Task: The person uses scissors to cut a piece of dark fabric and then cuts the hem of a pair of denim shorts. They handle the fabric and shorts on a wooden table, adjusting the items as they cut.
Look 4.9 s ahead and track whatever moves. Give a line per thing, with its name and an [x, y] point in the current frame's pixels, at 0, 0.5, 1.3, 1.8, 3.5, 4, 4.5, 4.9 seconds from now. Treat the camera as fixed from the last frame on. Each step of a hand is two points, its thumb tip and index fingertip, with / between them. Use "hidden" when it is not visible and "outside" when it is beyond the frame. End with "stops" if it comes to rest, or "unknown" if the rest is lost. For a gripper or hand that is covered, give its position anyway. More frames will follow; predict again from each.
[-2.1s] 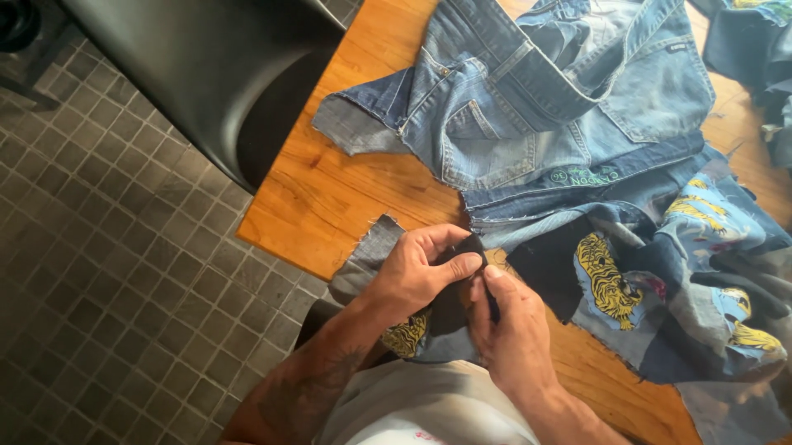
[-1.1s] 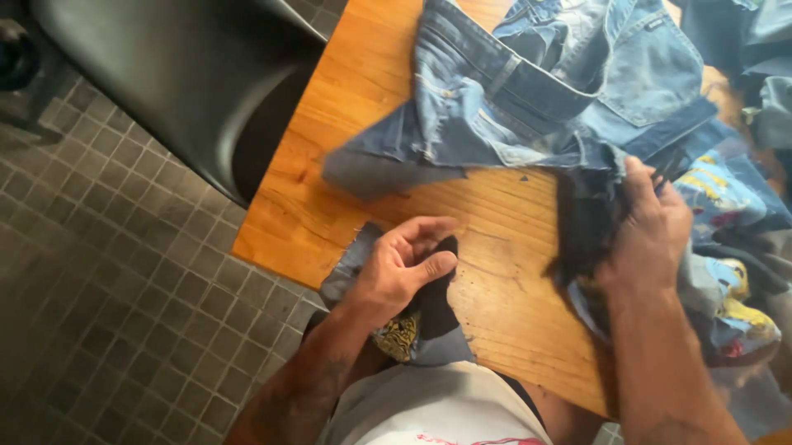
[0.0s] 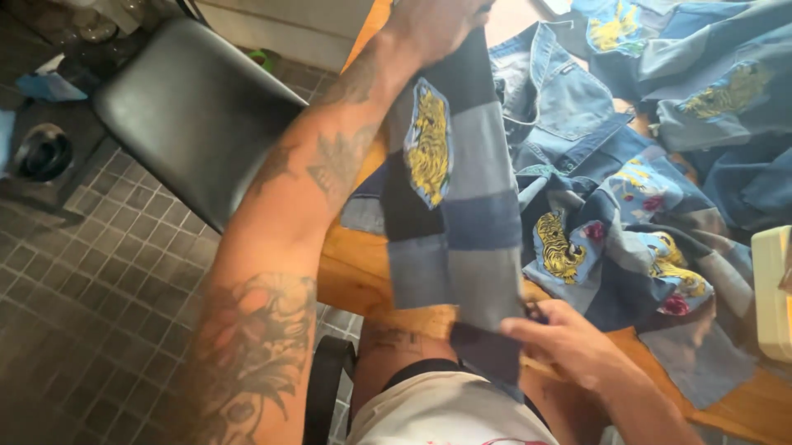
blue denim shorts: [551, 111] [551, 111] [515, 127] [465, 99] outside [561, 214] [602, 205] [603, 198]
patchwork denim strip with one tiger patch: [452, 185] [458, 149] [401, 285] stops
blue-handled thread snips: [532, 310] hidden hidden [611, 154] hidden hidden [555, 234] [603, 257]
right hand: [500, 326]/[515, 340] [545, 376]/[554, 382] [576, 95]/[596, 84] [593, 182]/[645, 188] unknown

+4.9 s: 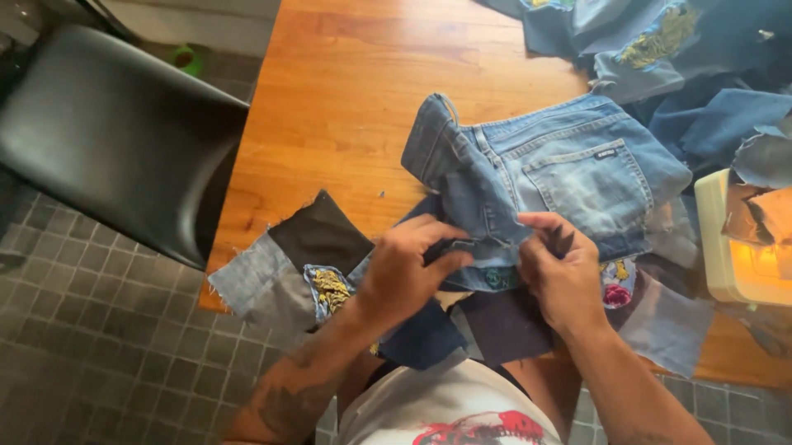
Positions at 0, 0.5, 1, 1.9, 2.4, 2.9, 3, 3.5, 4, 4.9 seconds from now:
blue denim shorts: [544, 185] [554, 195] [532, 218] [525, 229] [519, 227] [522, 221] [512, 218] [515, 223] [507, 228] [547, 239]
blue-handled thread snips: [557, 240] [559, 325] [515, 343] [497, 347] [544, 331] [534, 266] [516, 261] [537, 207] [550, 158] [702, 175]
left hand: [475, 258]/[469, 234] [462, 241]/[468, 252] [435, 260]/[452, 259] [486, 194]/[472, 176] [499, 150]/[532, 116] [467, 180]/[498, 137] [438, 190]/[460, 163] [431, 183]/[432, 193] [471, 183]/[472, 174] [496, 166]/[521, 145]
right hand: [520, 239]/[519, 223] [560, 303]/[553, 282] [520, 331]/[501, 310] [512, 346]/[487, 315] [565, 330]/[538, 303] [546, 272]/[521, 236] [516, 275]/[510, 240] [502, 206]/[493, 187] [512, 170]/[515, 158] [671, 170]/[670, 175]

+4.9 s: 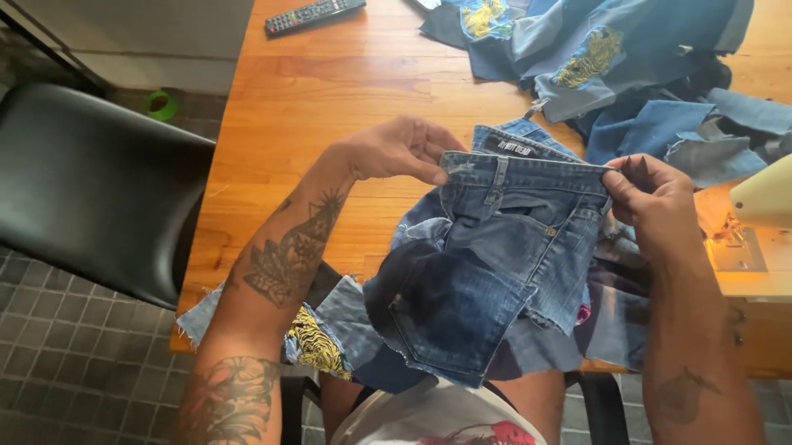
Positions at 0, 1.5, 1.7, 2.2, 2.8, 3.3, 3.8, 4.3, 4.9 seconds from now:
blue denim shorts: [501, 247] [486, 224] [486, 219] [490, 211] [495, 210] [495, 211] [494, 217] [495, 210] [491, 216]
blue-handled thread snips: [634, 176] [518, 337] [489, 355] [492, 347] [537, 346] [535, 315] [529, 297] [523, 329] [517, 351]
left hand: [442, 182]/[466, 161] [434, 289]/[429, 278] [429, 295]/[427, 283] [438, 288]/[448, 289] [465, 296]/[471, 295] [467, 289]/[474, 291] [470, 279]/[474, 273] [478, 301]/[475, 299] [453, 325]/[464, 323]
right hand: [607, 172]/[606, 177] [494, 314]/[491, 305] [481, 324]/[475, 318] [468, 317]/[474, 311] [537, 336]/[508, 312] [502, 306]/[498, 307] [498, 298]/[493, 298] [493, 321]/[486, 319] [487, 336]/[486, 332]

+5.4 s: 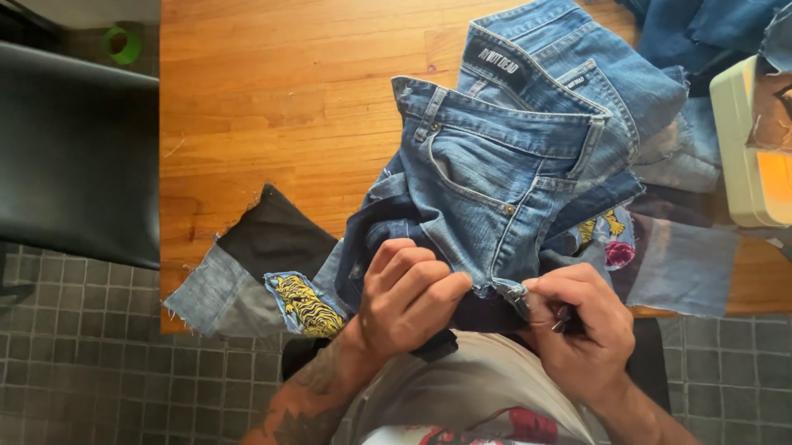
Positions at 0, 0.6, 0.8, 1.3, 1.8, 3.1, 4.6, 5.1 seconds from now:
blue-handled thread snips: [564, 319] [555, 317] [558, 310] [524, 312] [573, 254] [589, 274] [549, 353] [518, 363]
left hand: [454, 279]/[467, 279] [469, 286]/[481, 281] [476, 287]/[484, 283] [476, 284]/[483, 276] [506, 263]/[500, 250] [519, 264]/[523, 252] [481, 285]/[487, 280] [470, 300]/[480, 292]
right hand: [531, 294]/[533, 291] [520, 305]/[516, 305] [511, 298]/[508, 303] [482, 304]/[494, 297] [534, 261]/[533, 262] [551, 243]/[551, 233] [536, 322]/[519, 298] [511, 366]/[481, 335]

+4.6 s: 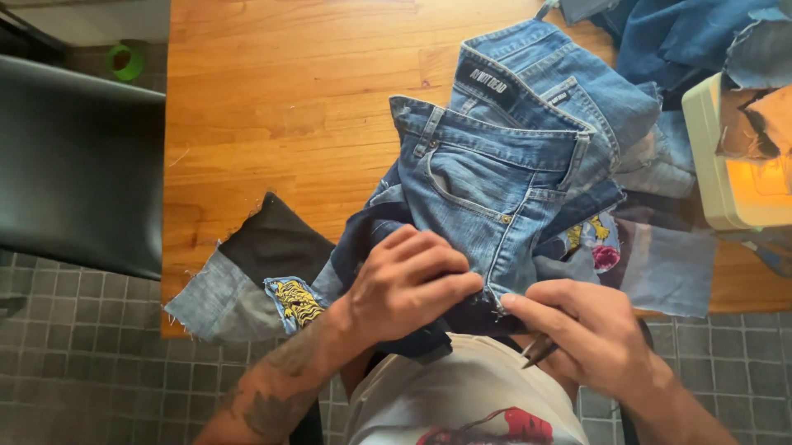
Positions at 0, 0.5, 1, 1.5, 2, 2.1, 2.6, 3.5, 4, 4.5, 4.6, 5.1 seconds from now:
blue denim shorts: [507, 167] [499, 168] [500, 174] stops
blue-handled thread snips: [540, 350] [511, 364] [509, 359] [490, 359] [484, 357] [480, 358] [467, 359] [471, 365] [489, 348] [489, 355] [485, 352] [482, 354]
left hand: [473, 283]/[479, 279] [463, 298]/[473, 292] [464, 306]/[473, 299] [467, 303]/[474, 298] [468, 308]/[476, 300] [468, 307]/[477, 299] [469, 311]/[481, 299] [463, 312]/[477, 304] [474, 292]/[479, 284] [478, 295]/[481, 286] stops
right hand: [527, 321]/[510, 297] [504, 367]/[476, 338] [510, 334]/[477, 355] [488, 334]/[464, 365] [486, 326]/[461, 357] [485, 326]/[461, 354] [477, 322]/[464, 350] [480, 328]/[471, 356] [494, 327]/[478, 370] [496, 331]/[465, 354] [493, 327]/[462, 350] [492, 322]/[462, 346]

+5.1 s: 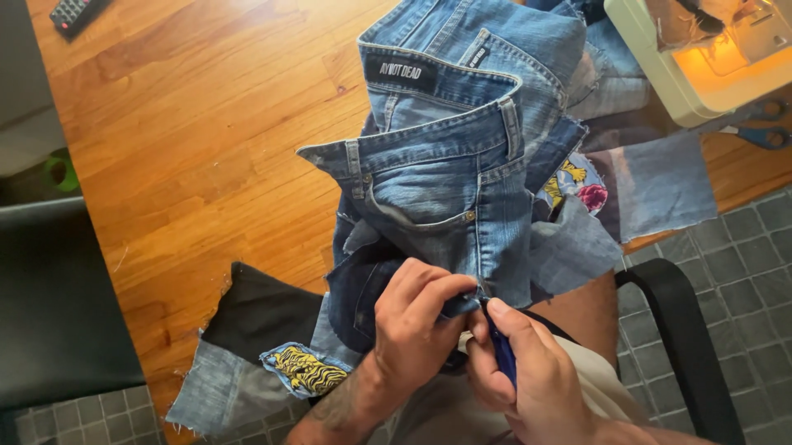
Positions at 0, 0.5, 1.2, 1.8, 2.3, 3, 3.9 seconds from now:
blue-handled thread snips: [499, 341] [499, 348] [521, 287] [581, 273] [528, 304] [517, 322] [506, 313]
left hand: [469, 288]/[471, 280] [475, 322]/[481, 285] [459, 276]/[466, 267] [496, 274]/[504, 253] [487, 282]/[491, 260] [480, 290]/[485, 266] [483, 283]/[483, 247]
right hand: [497, 305]/[476, 341] [485, 331]/[505, 311] [493, 291]/[511, 272] [547, 269]/[556, 252] [543, 308]/[512, 341] [513, 289]/[522, 337] [515, 301]/[524, 341]

